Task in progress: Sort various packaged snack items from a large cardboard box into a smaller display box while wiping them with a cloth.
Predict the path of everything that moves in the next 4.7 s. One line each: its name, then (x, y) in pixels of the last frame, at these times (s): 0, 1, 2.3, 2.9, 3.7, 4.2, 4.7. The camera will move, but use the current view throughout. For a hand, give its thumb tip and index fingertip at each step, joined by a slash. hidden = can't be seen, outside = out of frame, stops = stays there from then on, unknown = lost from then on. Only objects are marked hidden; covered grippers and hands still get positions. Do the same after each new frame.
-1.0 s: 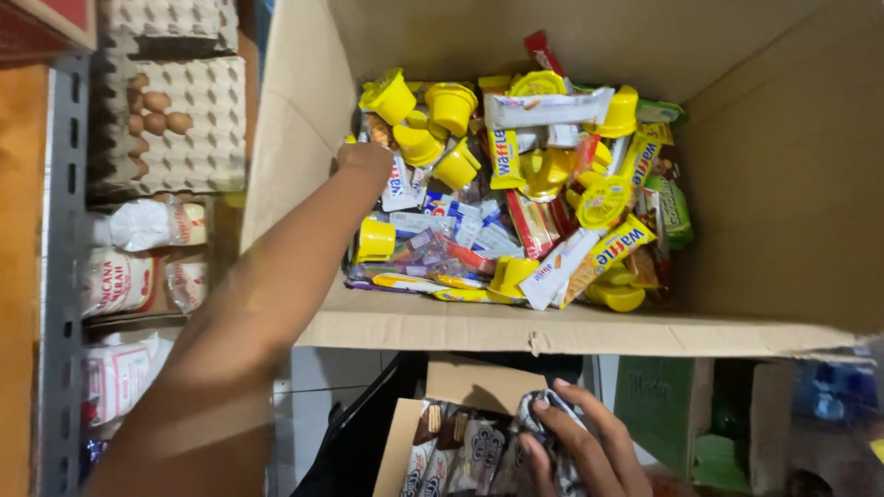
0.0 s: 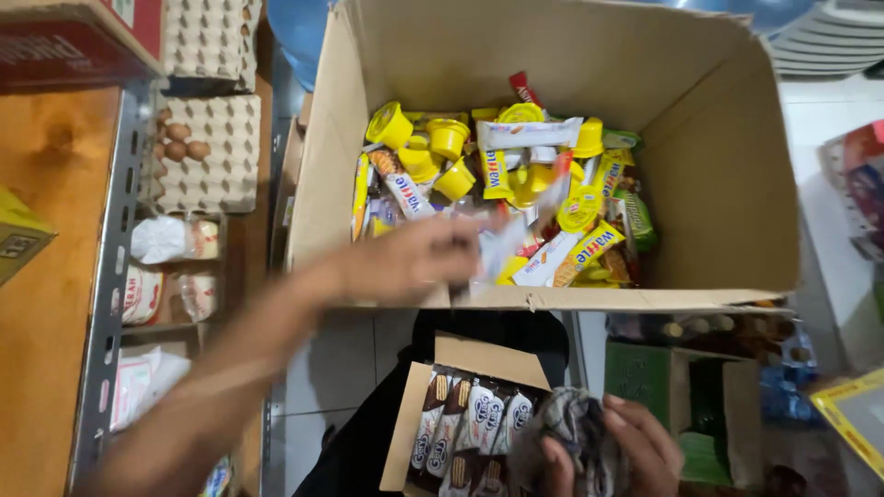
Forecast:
grey checked cloth: (569, 439) (484, 463) (563, 467) (607, 490) outside (498, 487) (496, 488)
brown and white wafer bar: (500, 246) (481, 347) (513, 432) (523, 459) outside (450, 496) (444, 493)
left hand: (478, 271)/(510, 233) (454, 429)/(458, 354) (482, 439)/(504, 411) (499, 468)/(514, 444) (481, 468)/(503, 453) (455, 423)/(484, 408) (448, 420)/(470, 421)
right hand: (544, 430)/(595, 408) (470, 450)/(495, 431) (537, 431)/(566, 418) (569, 466)/(596, 453) outside/(498, 489) (467, 489)/(485, 466) (465, 482)/(484, 461)

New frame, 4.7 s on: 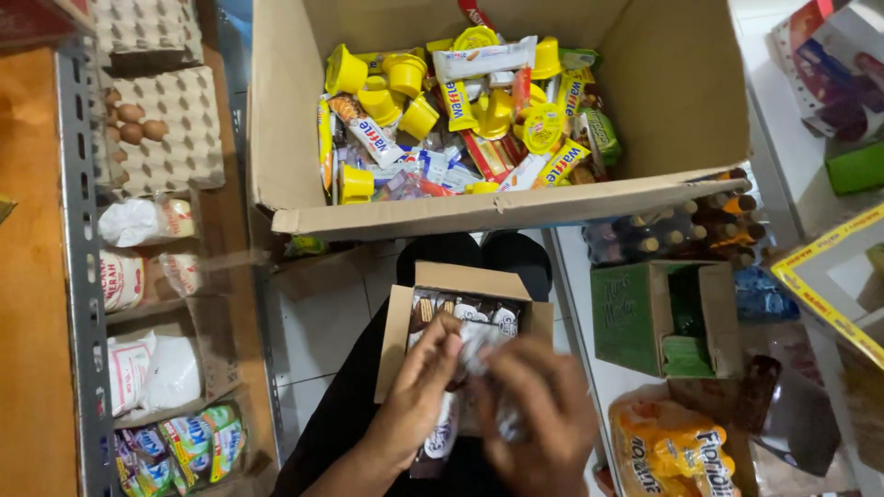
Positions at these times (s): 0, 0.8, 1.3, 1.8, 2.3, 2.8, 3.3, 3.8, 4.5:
grey checked cloth: (495, 380) (470, 415) (519, 375) (498, 421) (436, 438) (568, 410) (547, 402) (543, 395) (510, 255)
brown and white wafer bar: (449, 400) (438, 360) (478, 394) (459, 362) (426, 353) (414, 323) (425, 332) (427, 357) hidden
left hand: (445, 336)/(467, 338) (427, 350)/(449, 331) (475, 360)/(482, 352) (453, 355)/(462, 338) (381, 318)/(415, 314) (420, 318)/(412, 303) (446, 335)/(431, 310) (421, 352)/(448, 313) (353, 127)/(384, 103)
right hand: (466, 381)/(481, 356) (455, 415)/(469, 391) (497, 363)/(514, 338) (468, 398)/(485, 377) (419, 435)/(432, 414) (563, 381)/(578, 364) (539, 373)/(553, 355) (533, 368)/(544, 350) (501, 262)/(514, 220)

